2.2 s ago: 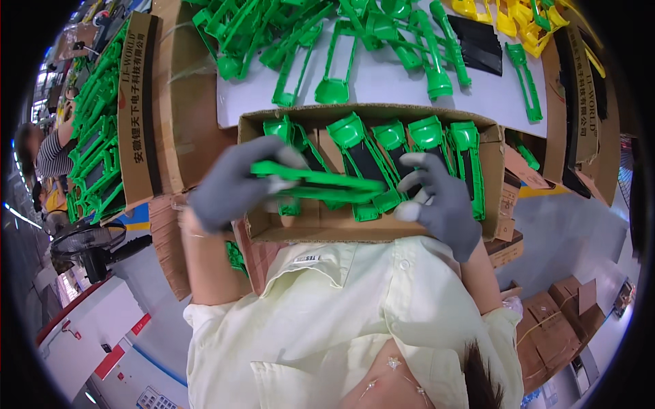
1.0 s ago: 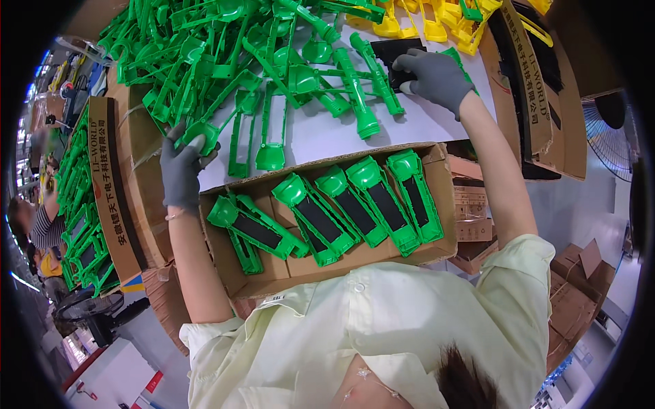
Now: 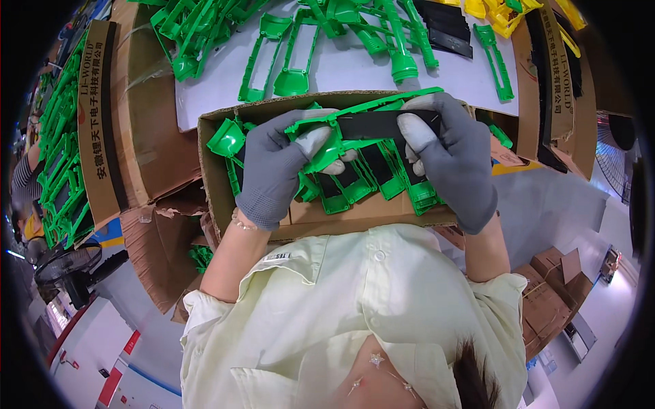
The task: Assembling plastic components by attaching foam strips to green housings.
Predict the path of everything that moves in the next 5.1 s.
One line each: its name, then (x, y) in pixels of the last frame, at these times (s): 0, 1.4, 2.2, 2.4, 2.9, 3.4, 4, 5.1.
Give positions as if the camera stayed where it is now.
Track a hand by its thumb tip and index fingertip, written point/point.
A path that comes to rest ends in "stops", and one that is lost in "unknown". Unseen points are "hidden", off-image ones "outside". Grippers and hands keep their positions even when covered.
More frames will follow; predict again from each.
green plastic housing: (358, 121) (370, 177) (382, 156) stops
green plastic housing: (397, 43) (397, 43) (397, 43) (395, 35) (339, 3) outside (379, 109) (373, 125)
black foam strip: (384, 125) (377, 180) (372, 158) (372, 158) (372, 158) (372, 158) hidden hidden
black foam strip: hidden hidden (457, 42) (457, 42) (451, 43) (451, 46) (419, 120) (397, 147)
left hand: (323, 131)/(333, 111) (348, 177)/(354, 161) (371, 95)/(367, 65) (396, 80)/(385, 55) (278, 8)/(276, 1) (154, 26)/outside (362, 132)/(355, 102) (340, 135)/(344, 114)
right hand: (407, 119)/(406, 111) (405, 179)/(413, 162) (449, 139)/(457, 125) (466, 72)/(471, 60) (458, 58)/(463, 43) (459, 55)/(466, 47) (388, 130)/(384, 128) (422, 143)/(414, 135)

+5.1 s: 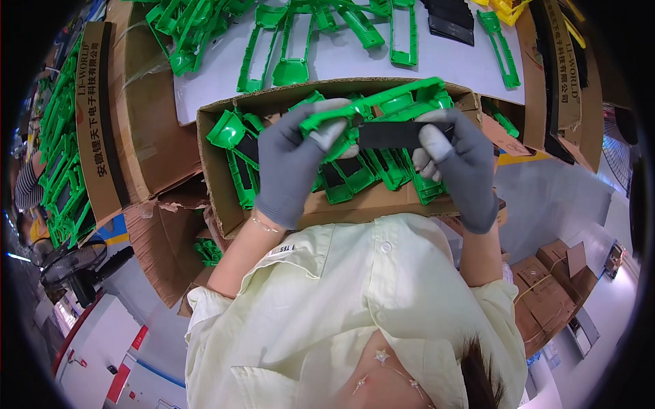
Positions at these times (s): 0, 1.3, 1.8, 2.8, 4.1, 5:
green plastic housing: (374, 112) (385, 168) (395, 150) (395, 150) (395, 150) hidden
green plastic housing: (403, 29) (403, 29) (403, 29) (392, 47) (391, 126) (390, 162)
black foam strip: (399, 135) (392, 172) (394, 159) (394, 159) (394, 159) hidden
black foam strip: hidden hidden (462, 32) (489, 56) (406, 131) hidden
left hand: (340, 124)/(344, 101) (363, 166)/(367, 153) (380, 73)/(390, 37) (354, 35)/(355, 22) (361, 138)/(365, 120) (318, 10)/outside
right hand: (426, 130)/(417, 122) (409, 181)/(415, 176) (449, 131)/(456, 125) (489, 50)/(488, 46) (451, 114)/(473, 98) (459, 122)/(468, 107)

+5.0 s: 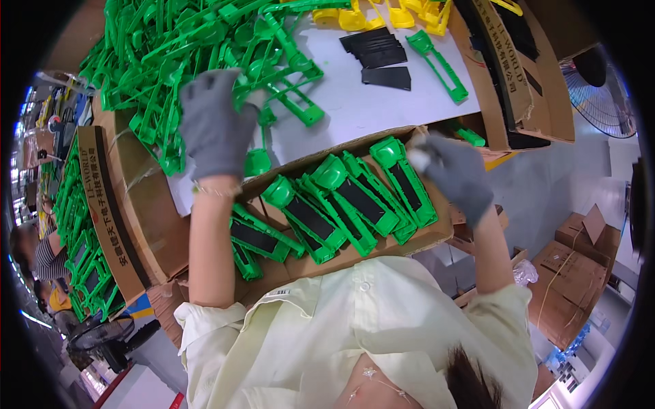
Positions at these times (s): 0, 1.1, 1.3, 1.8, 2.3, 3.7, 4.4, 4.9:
green plastic housing: (278, 78) (315, 176) (321, 188) (336, 217) (376, 213) (361, 199) stops
green plastic housing: (292, 97) (292, 97) (292, 97) (292, 97) (292, 97) (260, 101) (312, 151) (319, 178)
black foam strip: hidden (333, 174) (336, 186) (346, 217) (378, 217) (364, 201) stops
black foam strip: (386, 78) (386, 78) (386, 78) (386, 78) (386, 78) (382, 78) (335, 162) (335, 175)
left hand: (258, 104)/(242, 81) (285, 197)/(286, 171) (299, 208)/(300, 182) (316, 227)/(318, 205) (362, 212)/(357, 192) (268, 141)/(264, 112) (287, 190)/(290, 168) (303, 199)/(305, 177)
right hand: (412, 161)/(419, 141) (357, 160)/(352, 140) (357, 173)/(356, 155) (370, 198)/(383, 167) (396, 224)/(407, 222) (383, 88)/(375, 71) (366, 147)/(361, 127) (359, 160)/(355, 150)

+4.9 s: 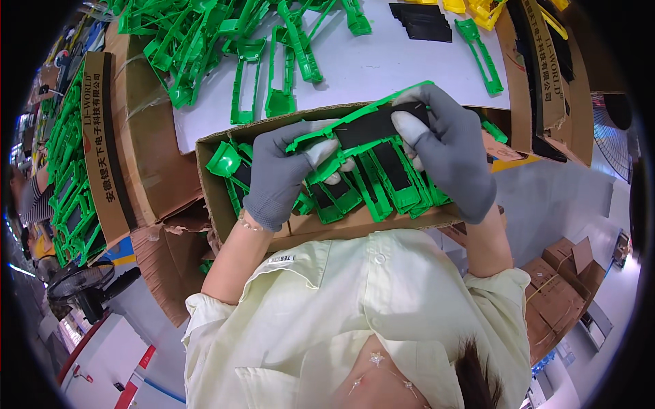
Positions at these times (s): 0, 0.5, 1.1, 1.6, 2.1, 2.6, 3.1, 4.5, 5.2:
green plastic housing: (358, 125) (365, 173) (431, 173) (432, 161) stops
green plastic housing: (353, 14) (353, 14) (353, 14) outside (356, 1) (345, 60) (363, 109) (387, 169) (377, 169)
black foam strip: (377, 125) (374, 177) (431, 177) (432, 171) stops
black foam strip: hidden hidden hidden (415, 34) (439, 50) (425, 77) (387, 109) (390, 170) (383, 180)
left hand: (332, 145)/(337, 124) (346, 174)/(355, 157) (422, 146)/(430, 112) (360, 26)/(331, 21) (344, 15)/(331, 5) (308, 83)/(309, 64) (333, 113)/(337, 103) (376, 162)/(369, 117) (312, 5)/outside
right hand: (402, 117)/(398, 107) (404, 167)/(417, 145) (449, 192)/(465, 188) (419, 42)/(420, 24) (436, 38)/(444, 35) (452, 79)/(445, 60) (408, 105)/(404, 91) (406, 198)/(418, 198) (437, 48)/(441, 33)

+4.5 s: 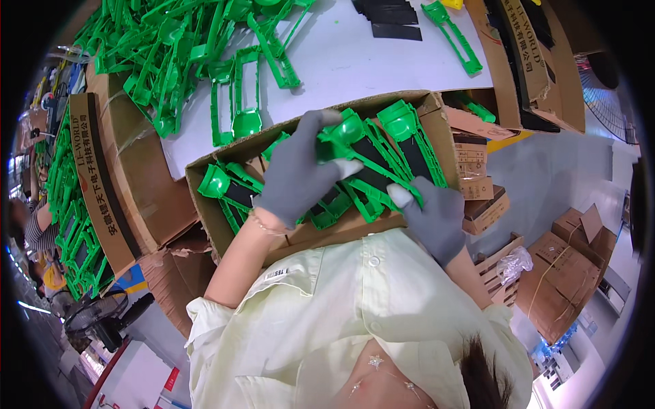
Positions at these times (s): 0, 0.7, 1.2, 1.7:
left hand: (355, 165)/(341, 121) (270, 19)/(250, 14) (288, 19)/(310, 0) (218, 2)/outside
right hand: (392, 195)/(407, 193) (405, 37)/(407, 21) (408, 46)/(409, 32) (412, 45)/(414, 44)

